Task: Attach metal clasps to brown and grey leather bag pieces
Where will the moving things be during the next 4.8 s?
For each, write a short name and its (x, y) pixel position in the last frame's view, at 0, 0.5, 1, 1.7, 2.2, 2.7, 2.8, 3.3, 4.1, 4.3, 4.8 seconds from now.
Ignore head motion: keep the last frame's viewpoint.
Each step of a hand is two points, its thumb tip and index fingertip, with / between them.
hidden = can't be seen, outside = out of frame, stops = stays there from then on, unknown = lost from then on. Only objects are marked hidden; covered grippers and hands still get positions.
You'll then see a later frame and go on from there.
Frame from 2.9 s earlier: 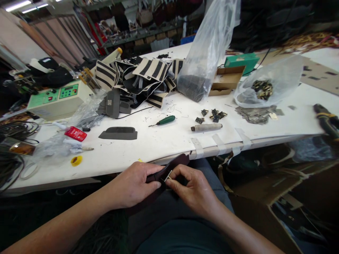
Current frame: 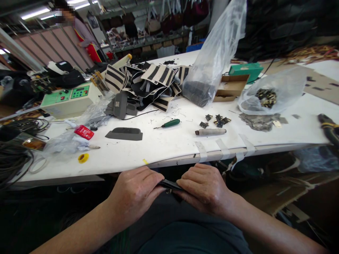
grey and brown leather bag piece: (169, 185) (167, 187) (166, 182) (155, 166) (165, 176) (170, 167) (171, 165) (169, 163) (166, 160) (166, 160) (168, 163)
metal clasp with leather tab: (168, 193) (169, 190) (169, 187) (157, 171) hidden hidden hidden hidden hidden hidden hidden
tape-wrapped metal rod tool: (211, 132) (211, 132) (211, 132) (211, 132) (211, 132) (211, 132) (211, 132) (208, 132) (172, 141) (171, 142) (206, 137)
left hand: (162, 185)/(163, 182) (162, 189)/(164, 186) (162, 184)/(164, 185) (150, 171)/(150, 175) (166, 192)/(165, 173) (169, 177)/(171, 160) (169, 176)/(172, 159) (171, 179)/(171, 158) stops
right hand: (179, 190)/(179, 188) (173, 193)/(165, 185) (174, 186)/(167, 180) (168, 176)/(171, 166) (172, 165)/(169, 158) (177, 158)/(181, 165) (176, 159)/(181, 166) (199, 133)/(199, 128) (162, 126)/(168, 135) (160, 127)/(167, 136) (190, 135)/(194, 132)

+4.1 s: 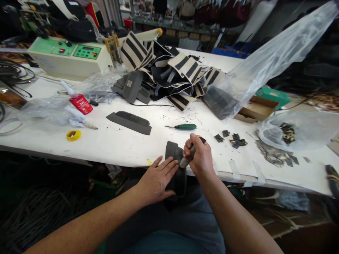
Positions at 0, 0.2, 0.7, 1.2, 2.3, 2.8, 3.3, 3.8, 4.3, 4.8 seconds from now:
tape-wrapped metal rod tool: (192, 152) (191, 152) (222, 154) (222, 159) stops
small metal backing plate: hidden hidden hidden hidden hidden (281, 154) (272, 149) (210, 156) (182, 172) (181, 173)
small metal backing plate: hidden hidden hidden hidden hidden hidden (264, 145) (202, 157) stops
right hand: (192, 134)/(193, 145) (190, 135)/(192, 147) (208, 148)/(212, 146) (278, 146)/(274, 144) unknown

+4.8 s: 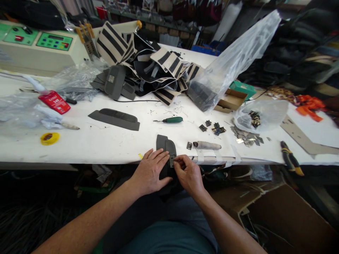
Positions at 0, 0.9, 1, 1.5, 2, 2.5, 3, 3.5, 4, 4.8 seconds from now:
grey and brown leather bag piece: (166, 161) (168, 163) (167, 162) (168, 161) (166, 160) (166, 163) (166, 165) (177, 189) (170, 172) (177, 170)
tape-wrapped metal rod tool: (207, 145) (204, 145) (204, 145) (187, 147) (179, 160) (180, 157) (189, 172) (194, 177) (205, 138) (190, 141)
small metal backing plate: (173, 162) (172, 163) (172, 163) (173, 162) (172, 162) (172, 162) (172, 162) (168, 163) (164, 164) (171, 161)
left hand: (170, 177)/(170, 155) (172, 166)/(174, 158) (172, 167)/(173, 159) (171, 166)/(173, 157) (171, 164)/(172, 157) (171, 167)/(173, 157) (172, 168)/(173, 157) (169, 188)/(170, 172) (170, 168)/(170, 172) (176, 162)/(177, 169)
right hand: (175, 162)/(175, 162) (194, 145)/(197, 138) (193, 146)/(195, 141) (187, 129)/(189, 142) (170, 151)/(175, 163) (174, 150)/(178, 161) (180, 172)/(183, 176) (199, 188)/(190, 188) (194, 131)/(194, 140) (186, 126)/(188, 139)

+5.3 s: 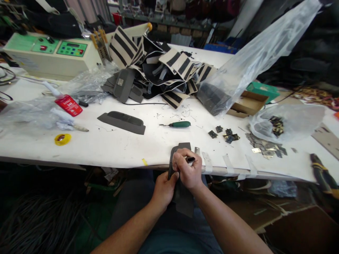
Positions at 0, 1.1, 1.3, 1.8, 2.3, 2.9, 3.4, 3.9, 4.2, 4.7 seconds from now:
grey and brown leather bag piece: (182, 180) (174, 183) (172, 175) (129, 90) (126, 96) stops
grey and brown leather bag piece: (122, 122) (122, 122) (122, 122) (122, 122) (129, 125) (176, 154) (175, 150) stops
metal clasp with leather tab: hidden hidden hidden hidden hidden hidden (206, 143) (180, 183) (179, 192) (186, 193)
tape-wrapped metal rod tool: (185, 162) (212, 157) (231, 157) (233, 151) (235, 152) stops
small metal backing plate: hidden (171, 175) (169, 173) (127, 85) (125, 91) stops
left hand: (181, 173)/(178, 180) (183, 188)/(182, 186) (180, 190)/(177, 187) (128, 80)/(121, 80) (133, 127)/(132, 118) (182, 151)/(182, 146) (194, 151)/(191, 146) (173, 177)/(181, 172) (173, 186)/(181, 179) (181, 195)/(182, 181)
right hand: (176, 151)/(179, 163) (204, 154)/(209, 157) (222, 156)/(226, 151) (226, 151)/(229, 144) (232, 153)/(232, 145) (224, 136)/(225, 132) (208, 144)/(205, 143) (189, 197)/(190, 169) (191, 207)/(188, 187) (200, 208)/(195, 184)

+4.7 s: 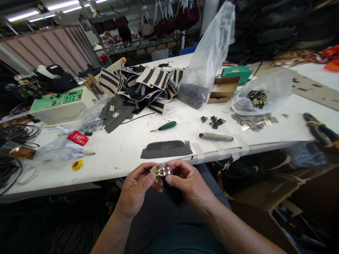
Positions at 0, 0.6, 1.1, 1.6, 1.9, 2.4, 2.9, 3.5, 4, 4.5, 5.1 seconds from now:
grey and brown leather bag piece: (166, 149) (166, 149) (166, 149) (166, 149) (166, 149) (166, 149) (166, 149) (166, 149) (168, 149) (162, 150) (168, 169)
metal clasp with leather tab: (159, 173) (163, 175) (163, 175) (163, 175) (163, 174) (169, 168) (172, 161) (172, 163) (176, 156) (179, 150) (171, 163)
left hand: (154, 174)/(158, 166) (160, 180)/(159, 167) (162, 178)/(160, 166) (161, 178)/(161, 166) (158, 176)/(162, 167) (161, 171)/(166, 161) (168, 165)/(171, 163) (167, 167)/(169, 170) (162, 148)/(159, 139) (158, 147)/(158, 146) (156, 164)/(164, 158)
right hand: (168, 179)/(168, 165) (172, 179)/(172, 184) (171, 180)/(171, 184) (171, 179)/(173, 183) (171, 176)/(173, 167) (172, 170)/(172, 172) (174, 163)/(175, 167) (174, 167)/(176, 171) (178, 155)/(179, 159) (181, 148)/(182, 153) (177, 164)/(177, 168)

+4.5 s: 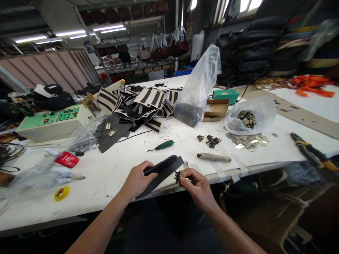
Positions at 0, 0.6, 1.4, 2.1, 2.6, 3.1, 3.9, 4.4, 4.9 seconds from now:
grey and brown leather bag piece: (159, 174) (167, 205) (166, 215) (162, 204) (162, 209) (163, 213) (161, 216) stops
metal clasp with leather tab: (178, 177) (171, 201) (186, 184) (169, 201) (170, 208) (171, 211) (170, 215) (172, 215) (168, 218)
left hand: (156, 172)/(155, 170) (155, 201)/(163, 190) (154, 206)/(150, 204) (153, 206)/(152, 201) (159, 219)/(165, 198) (162, 223)/(170, 198) (161, 226)/(166, 221) (162, 229)/(169, 217) (164, 228)/(173, 217)
right hand: (180, 176)/(181, 181) (177, 203)/(177, 206) (190, 183)/(186, 184) (173, 202)/(172, 204) (173, 211)/(173, 215) (174, 214)/(174, 220) (171, 224)/(173, 219) (174, 220)/(173, 219) (166, 223)/(168, 219)

